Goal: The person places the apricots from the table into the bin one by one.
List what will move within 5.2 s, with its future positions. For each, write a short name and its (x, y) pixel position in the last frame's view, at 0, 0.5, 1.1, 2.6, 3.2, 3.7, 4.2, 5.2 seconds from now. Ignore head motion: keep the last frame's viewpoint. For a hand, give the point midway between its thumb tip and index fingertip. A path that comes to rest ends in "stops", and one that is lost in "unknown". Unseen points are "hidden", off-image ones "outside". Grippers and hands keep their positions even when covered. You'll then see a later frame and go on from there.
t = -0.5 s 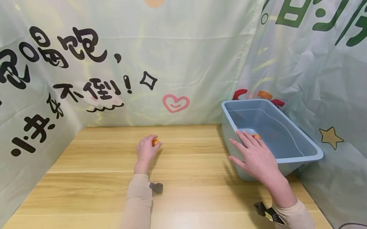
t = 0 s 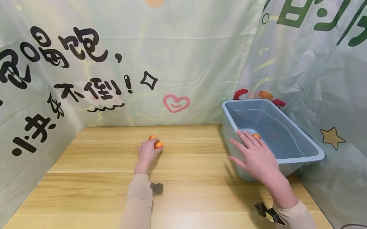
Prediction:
small orange-red apricot: (159, 146) (163, 147) (174, 147) (205, 137) (214, 125) (222, 116) (233, 111) (238, 128)
left hand: (164, 145) (168, 146) (179, 146) (212, 137) (220, 126) (229, 116) (239, 112) (242, 115)

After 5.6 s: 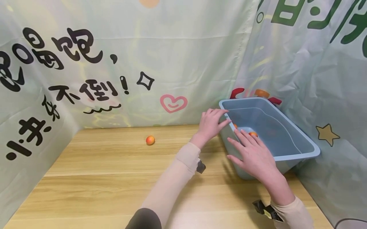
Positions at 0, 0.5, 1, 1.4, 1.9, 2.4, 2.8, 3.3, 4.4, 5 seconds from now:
small orange-red apricot: (150, 140) (150, 140) (150, 140) (150, 140) (150, 140) (150, 140) (150, 140) (151, 140) (167, 135) (183, 134)
left hand: (233, 117) (221, 123) (206, 128) (193, 129) (174, 128) (160, 131) (154, 135) (156, 139) (173, 135) (188, 134)

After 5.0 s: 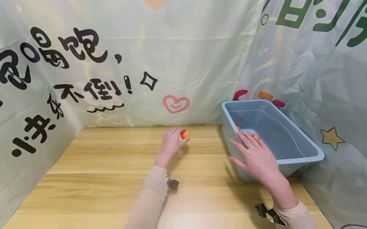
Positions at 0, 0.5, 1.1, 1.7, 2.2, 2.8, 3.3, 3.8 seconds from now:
small orange-red apricot: (185, 134) (196, 134) (210, 126) (221, 117) (233, 112) (238, 115) hidden hidden
left hand: (191, 135) (202, 134) (218, 126) (228, 118) (239, 114) (244, 116) (243, 116) (233, 118)

